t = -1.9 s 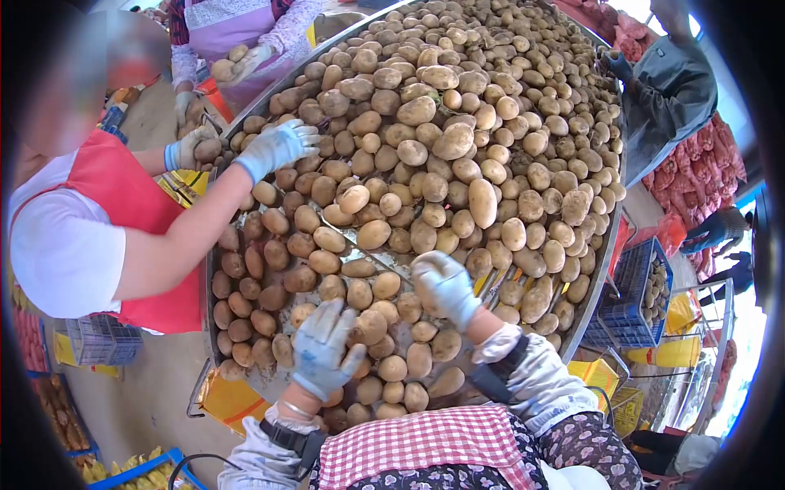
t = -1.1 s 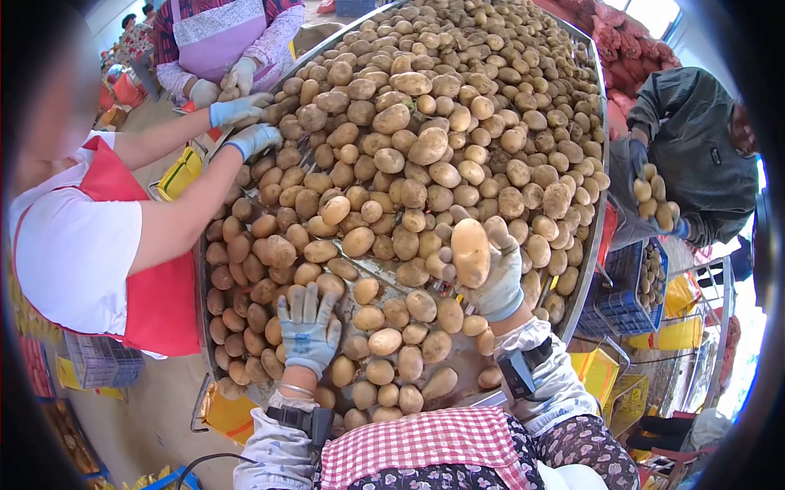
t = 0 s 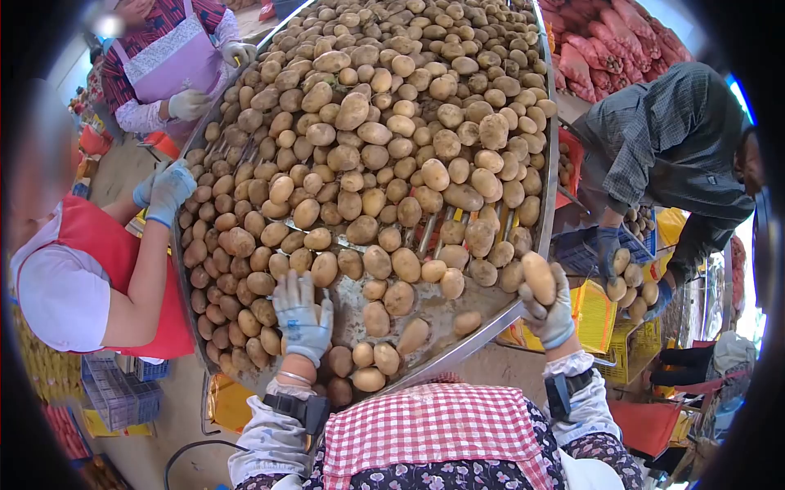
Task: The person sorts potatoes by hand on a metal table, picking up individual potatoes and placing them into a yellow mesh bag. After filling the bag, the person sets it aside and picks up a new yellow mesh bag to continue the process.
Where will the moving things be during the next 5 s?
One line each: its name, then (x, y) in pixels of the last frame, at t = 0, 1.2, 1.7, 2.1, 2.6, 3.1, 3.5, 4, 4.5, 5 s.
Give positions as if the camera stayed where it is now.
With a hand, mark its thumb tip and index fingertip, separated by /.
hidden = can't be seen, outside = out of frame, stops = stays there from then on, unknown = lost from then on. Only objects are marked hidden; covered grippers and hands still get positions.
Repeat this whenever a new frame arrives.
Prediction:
large brown potato: hidden hidden (556, 224) (478, 226) (601, 306) hidden hidden hidden hidden hidden
left hand: (327, 303)/(311, 269) (310, 352)/(284, 327) (316, 347)/(289, 323) (316, 286)/(295, 255) (338, 367)/(315, 333) (308, 330)/(279, 302) (327, 297)/(306, 264) (317, 375)/(280, 342) (338, 396)/(300, 362) (286, 398)/(267, 386)
right hand: (559, 264)/(531, 269) (515, 210)/(503, 200) (568, 223)/(548, 212) (515, 205)/(471, 203) (615, 288)/(622, 288) (400, 341)/(382, 302) (441, 279)/(444, 258) (398, 305)/(399, 263) (407, 356)/(380, 335) (360, 369)/(328, 349)

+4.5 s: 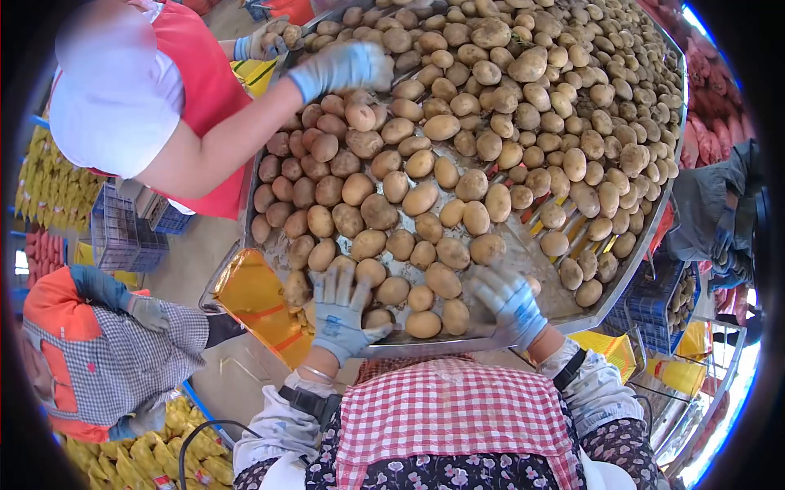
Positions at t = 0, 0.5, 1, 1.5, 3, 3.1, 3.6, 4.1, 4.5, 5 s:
handful of smooth pale potatoes: hidden hidden hidden hidden (519, 178) (525, 175) (534, 178) (540, 201) (548, 218) (529, 219)
left hand: (385, 327)/(366, 274) (332, 306)/(317, 285) (374, 302)/(372, 275) (422, 197)/(413, 156) (463, 124)/(462, 102) (475, 109)/(467, 85) (443, 72)/(451, 48) (443, 158)/(447, 136) (442, 168)/(457, 145) (527, 243)/(549, 219)
right hand: (478, 317)/(471, 284) (424, 309)/(403, 274) (499, 221)/(482, 215) (469, 182)/(476, 171) (550, 163)/(505, 155) (556, 160)/(512, 151) (568, 169)/(523, 149) (571, 187)/(533, 176) (579, 207)/(543, 191) (540, 208)/(510, 199)

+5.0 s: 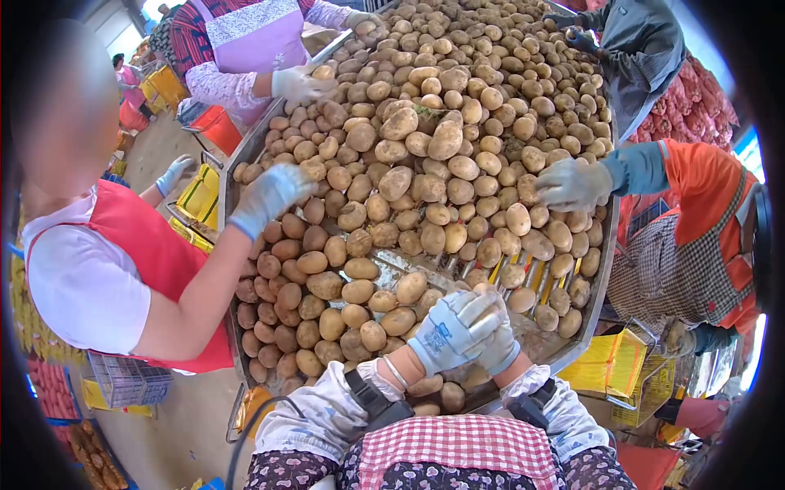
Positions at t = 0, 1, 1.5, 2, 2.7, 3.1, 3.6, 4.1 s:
handful of smooth pale potatoes: (483, 306) (528, 307) (557, 307) (562, 316) (588, 329) (605, 329) (604, 340) (601, 374)
left hand: (486, 331)/(499, 307) (468, 240)/(465, 206) (466, 220)/(475, 205) (488, 239)/(481, 216) (509, 280)/(494, 257) (514, 253)/(499, 227) (519, 256)/(505, 219) (510, 262)/(507, 224)
right hand: (492, 287)/(462, 289) (551, 294)/(528, 289) (569, 295)/(538, 288) (572, 306)/(549, 298) (588, 313)/(571, 318) (600, 313)/(583, 320) (603, 325)/(584, 316) (597, 360)/(586, 356)

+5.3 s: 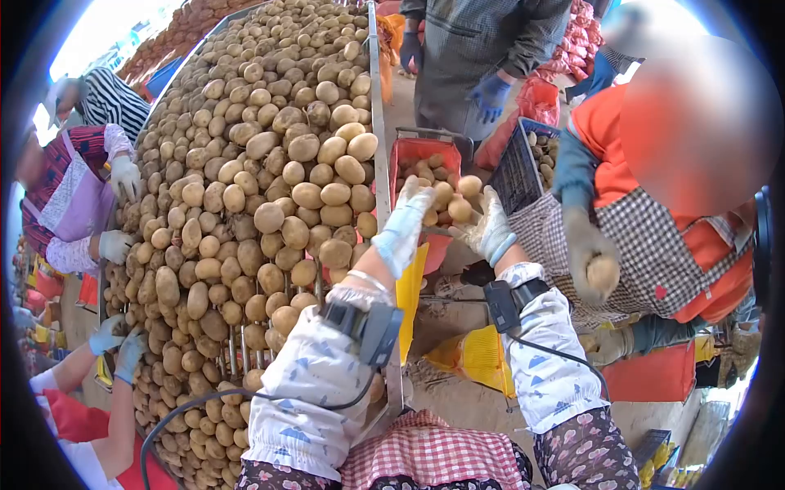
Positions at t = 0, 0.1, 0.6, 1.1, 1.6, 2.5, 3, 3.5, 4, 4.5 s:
handful of smooth pale potatoes: (449, 202) (428, 189) hidden hidden hidden hidden hidden hidden hidden hidden
small cut potato: hidden hidden hidden hidden hidden (234, 482) (218, 486) (218, 485) (221, 478) hidden
handful of potatoes with a cut one: hidden hidden hidden hidden hidden (260, 472) outside (264, 475) outside outside
left hand: (429, 191)/(413, 182) (383, 196)/(388, 181) (236, 430)/(198, 409) (206, 436)/(170, 418) (234, 487)/(215, 471) outside/(226, 467) (201, 479)/(225, 483) (206, 485)/(217, 469) (204, 478)/(225, 468) outside/(238, 487)
right hand: (486, 187)/(462, 198) (480, 200)/(463, 209) (342, 395)/(337, 353) (250, 439)/(225, 420) (255, 428)/(244, 405) (243, 463)/(246, 458) (244, 473)/(236, 480) (260, 455)/(247, 466) (252, 480)/(256, 476) (275, 478)/(267, 476)

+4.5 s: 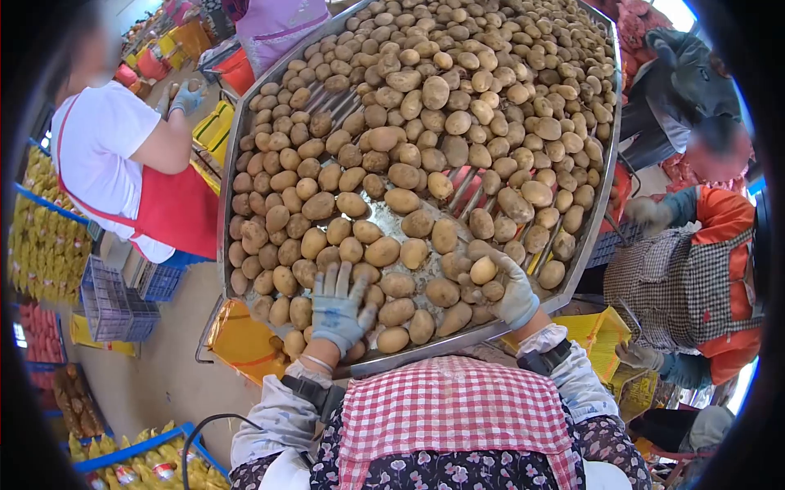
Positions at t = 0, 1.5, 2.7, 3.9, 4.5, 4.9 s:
handful of potatoes with a cut one: (486, 278) (465, 283) (491, 246) (514, 244) (519, 260) (543, 279)
left hand: (376, 313)/(371, 276) (357, 283)/(343, 260) (378, 208)/(368, 186) (418, 192)/(422, 180) (417, 208)/(419, 187) (401, 214)/(404, 194)
right hand: (493, 254)/(470, 256) (464, 251)/(428, 258) (508, 235)/(476, 233) (523, 225)/(500, 217) (541, 242)/(518, 230) (570, 267)/(541, 253)

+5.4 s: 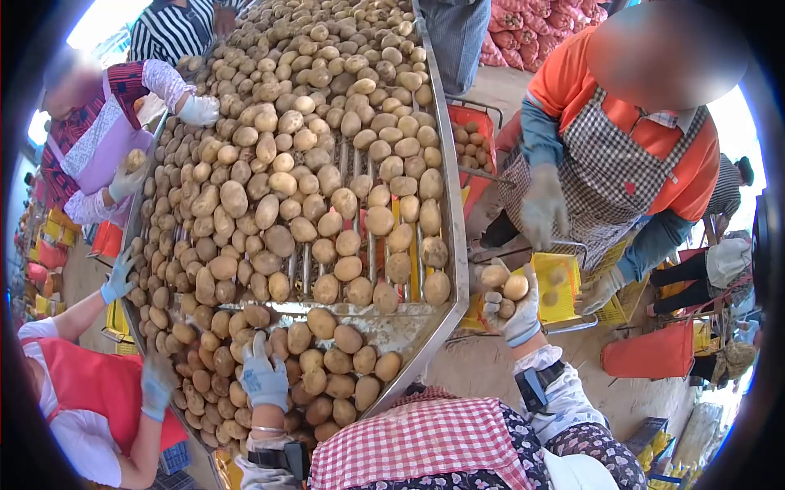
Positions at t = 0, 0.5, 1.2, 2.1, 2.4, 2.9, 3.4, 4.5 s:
handful of potatoes with a cut one: (505, 287) (485, 157) hidden hidden hidden hidden hidden hidden
handful of small brown potatoes: hidden hidden hidden (383, 268) (383, 263) (389, 266) (390, 267) (392, 297)
handful of tan potatoes: hidden hidden hidden hidden hidden hidden (217, 275) (273, 326)
left hand: (275, 358)/(263, 334) (277, 355)/(260, 333) (303, 394)/(289, 372) (291, 283)/(267, 255) (252, 277)/(238, 258) (235, 298)/(225, 286) (236, 295)/(226, 262) (236, 309)/(274, 294)
right hand: (528, 262)/(495, 259) (524, 178)/(496, 183) (373, 286)/(353, 302) (367, 273)/(365, 254) (379, 242)/(378, 238) (383, 249)/(382, 241) (385, 256)/(382, 247) (411, 260)/(372, 268)

